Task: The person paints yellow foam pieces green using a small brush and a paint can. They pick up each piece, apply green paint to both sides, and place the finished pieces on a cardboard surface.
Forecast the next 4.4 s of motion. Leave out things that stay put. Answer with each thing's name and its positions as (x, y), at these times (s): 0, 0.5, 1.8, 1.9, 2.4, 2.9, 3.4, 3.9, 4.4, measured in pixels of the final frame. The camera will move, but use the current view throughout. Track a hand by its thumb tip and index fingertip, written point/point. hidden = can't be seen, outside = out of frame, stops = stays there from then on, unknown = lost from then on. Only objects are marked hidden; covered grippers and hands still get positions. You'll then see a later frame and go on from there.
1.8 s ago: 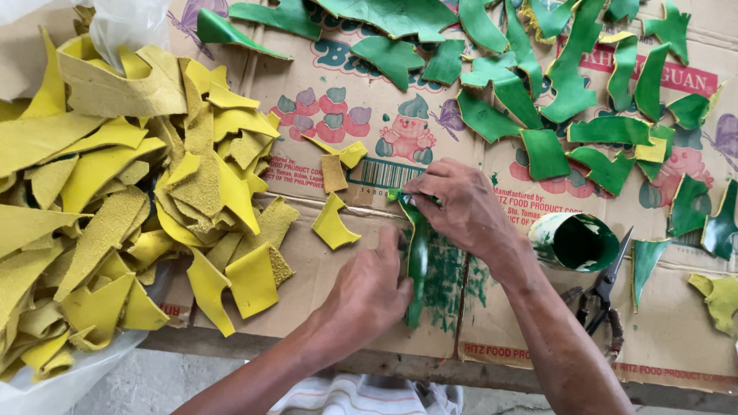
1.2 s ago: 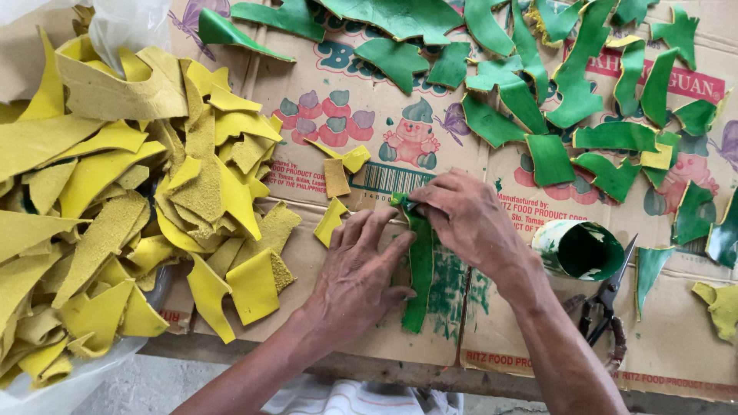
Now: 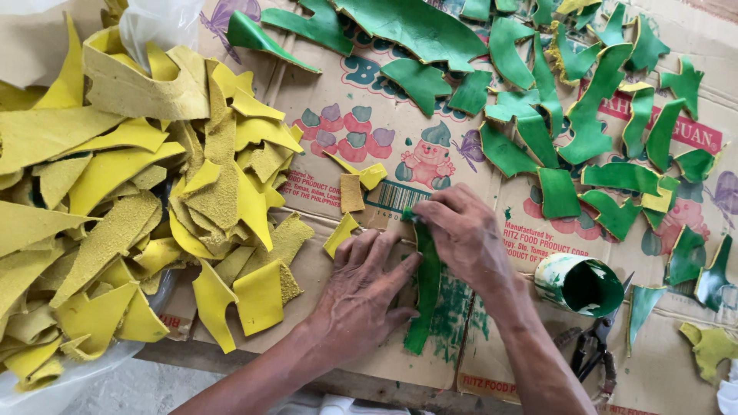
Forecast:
long foam strip: (427, 282) (428, 284) (428, 285) (430, 286) (435, 301) (426, 269) (425, 289) (422, 288) (420, 276)
small paint-soaked dauber brush: (411, 214) (432, 230) (430, 334) (430, 339) (425, 232) (422, 299) (429, 357) (441, 271) (416, 295)
left hand: (411, 319)/(415, 253) (413, 316)/(418, 253) (414, 299)/(412, 236) (414, 300)/(412, 238) (421, 309)/(411, 226) (403, 300)/(409, 230) (410, 303)/(406, 231) (408, 303)/(404, 229) (395, 290)/(406, 225)
right hand: (429, 216)/(417, 205) (444, 231)/(434, 219) (449, 343)/(436, 322) (450, 352)/(436, 329) (444, 240)/(436, 228) (447, 308)/(430, 289) (451, 376)/(433, 349) (451, 278)/(445, 266) (439, 303)/(420, 284)

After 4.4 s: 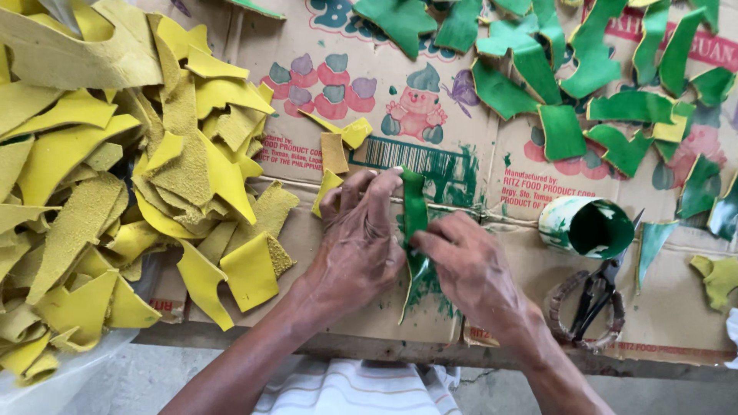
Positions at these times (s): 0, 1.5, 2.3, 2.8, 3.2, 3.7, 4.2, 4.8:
long foam strip: (415, 228) (411, 244) (415, 257) (415, 267) (465, 214) (469, 180) (459, 206) (425, 64)
small paint-soaked dauber brush: (413, 249) (405, 292) (400, 318) (403, 318) (460, 316) (462, 290) (470, 274) (456, 272)
left hand: (391, 245)/(397, 174) (377, 232)/(407, 170) (400, 185)/(428, 170) (403, 226)/(456, 214) (411, 231)/(454, 214) (434, 219)/(471, 172) (408, 234)/(453, 205) (399, 37)/(392, 46)
right hand: (437, 256)/(417, 237) (427, 302)/(408, 281) (420, 329)/(407, 308) (417, 329)/(408, 313) (462, 323)/(469, 308) (469, 302)/(476, 288) (471, 278)/(477, 261) (460, 277)/(466, 262)

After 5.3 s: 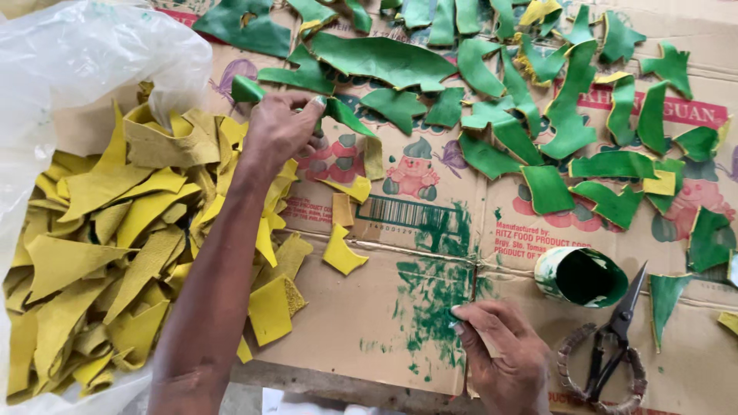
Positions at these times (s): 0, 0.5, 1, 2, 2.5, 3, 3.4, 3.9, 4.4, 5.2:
long foam strip: (357, 127) (357, 125) (366, 115) stops
small paint-soaked dauber brush: (454, 319) (449, 319) (446, 318) (444, 320) (441, 319) (435, 315) (435, 315) (428, 311) (430, 313) (421, 307)
small tan foam rectangle: (343, 210) (343, 210) (343, 210) (343, 210) (348, 229) (354, 246) (357, 259) (365, 245) (332, 156) (319, 119)
thin pointed yellow foam scrap: (354, 189) (354, 189) (354, 189) (354, 189) (337, 209) (326, 215) (319, 202) (312, 185) (304, 168) (289, 126)
left hand: (322, 98)/(324, 106) (339, 148)/(349, 83) (338, 113)/(345, 73) (354, 189)/(358, 174) (327, 214)/(346, 199) (317, 217)/(335, 209) (353, 245)/(354, 246) (356, 243)/(368, 235) (289, 128)/(302, 130) (298, 132)/(304, 125)
right hand: (456, 323)/(459, 305) (453, 323)/(455, 308) (451, 323)/(454, 306) (451, 325)/(452, 310) (447, 324)/(448, 309) (442, 323)/(442, 307) (441, 320)/(441, 303) (435, 318)/(435, 300) (438, 318)/(437, 301) (429, 314)/(427, 298)

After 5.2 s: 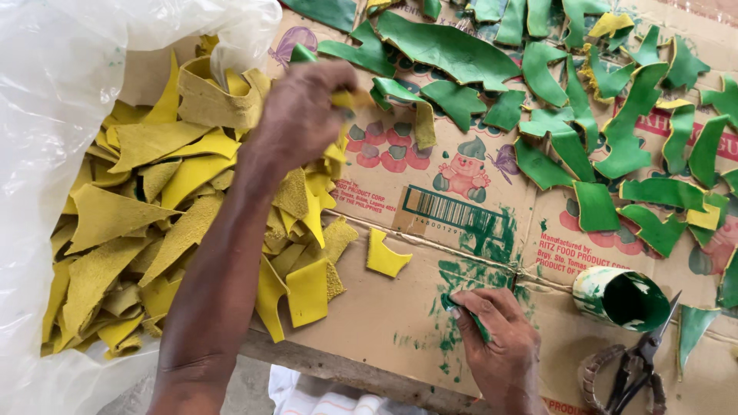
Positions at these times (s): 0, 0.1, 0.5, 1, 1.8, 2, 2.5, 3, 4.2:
small paint-soaked dauber brush: (449, 302) (448, 303) (442, 298) (417, 271) (420, 281) (424, 284) (443, 292) (502, 291) (442, 265)
notched foam piece: (386, 256) (386, 256) (386, 256) (386, 256) (386, 256) (386, 256) (386, 256) (454, 263) (437, 256)
small tapered foam piece: hidden hidden hidden (291, 69) (289, 89) (290, 101) (326, 125) stops
small tan foam rectangle: (360, 99) (304, 57) hidden hidden (269, 86) stops
left hand: (344, 110)/(351, 103) (289, 72)/(298, 63) (324, 101)/(319, 96) (314, 157)/(314, 140) (347, 154)/(313, 107) (335, 156)/(320, 98) (345, 211)/(370, 180) (439, 275)/(439, 260) (412, 274)/(416, 260)
right hand: (455, 310)/(457, 294) (455, 310)/(457, 294) (451, 304)/(452, 289) (429, 286)/(429, 270) (429, 286)/(428, 270) (433, 290)/(433, 273) (451, 299)/(452, 280) (503, 297)/(509, 282) (458, 284)/(446, 264)

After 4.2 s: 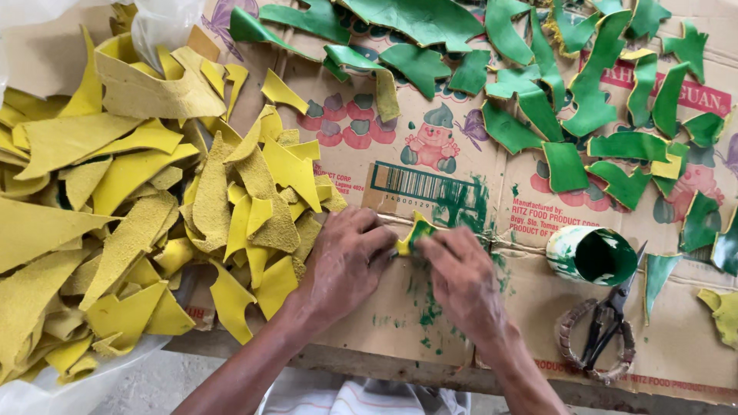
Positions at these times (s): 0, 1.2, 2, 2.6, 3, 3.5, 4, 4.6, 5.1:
small paint-soaked dauber brush: (420, 242) (401, 269) (419, 253) (403, 257) (395, 242) (397, 247) (393, 282) (419, 240) (397, 244)
notched foam piece: (415, 235) (407, 246) (407, 259) (405, 251) (401, 257) (405, 257) (406, 259) (408, 259) (404, 266)
left hand: (390, 255)/(393, 240) (383, 241)/(388, 232) (386, 243)/(380, 237) stops
right hand: (436, 259)/(423, 241) (425, 285)/(404, 264) (436, 279)/(416, 256) (414, 260)/(410, 247) (413, 259)/(403, 241) (421, 262)/(405, 242) (424, 309)/(403, 284) (434, 248)/(420, 234) (418, 263)/(405, 247)

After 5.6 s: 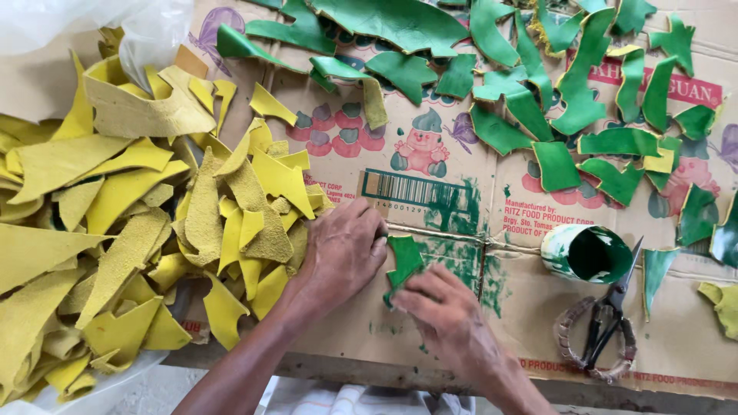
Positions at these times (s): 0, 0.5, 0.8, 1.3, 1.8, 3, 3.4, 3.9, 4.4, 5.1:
small paint-soaked dauber brush: (391, 300) (429, 307) (449, 291) (491, 269) (439, 232) (459, 257) (407, 243) (423, 254) (428, 261) (413, 254)
notched foam piece: (404, 258) (441, 131) (442, 122) stops
small tapered foam piece: (271, 105) (271, 105) (328, 150) (421, 223) (429, 241) (421, 250) (415, 251) (412, 250) (415, 253) (411, 244)
left hand: (383, 246)/(376, 236) (426, 118)/(425, 112) (290, 96)/(272, 90) (411, 200)/(412, 201) (425, 271)/(428, 218) (382, 227)/(390, 221) (407, 219)/(423, 214) (406, 219)/(415, 221) (400, 225)/(405, 225) (398, 223)/(407, 223)
right hand: (412, 308)/(397, 295) (439, 315)/(439, 306) (454, 300)/(457, 286) (495, 277)/(504, 266) (453, 243)/(447, 227) (461, 265)/(458, 252) (437, 261)/(410, 238) (434, 264)/(430, 250) (438, 267)/(436, 251) (427, 265)/(420, 249)

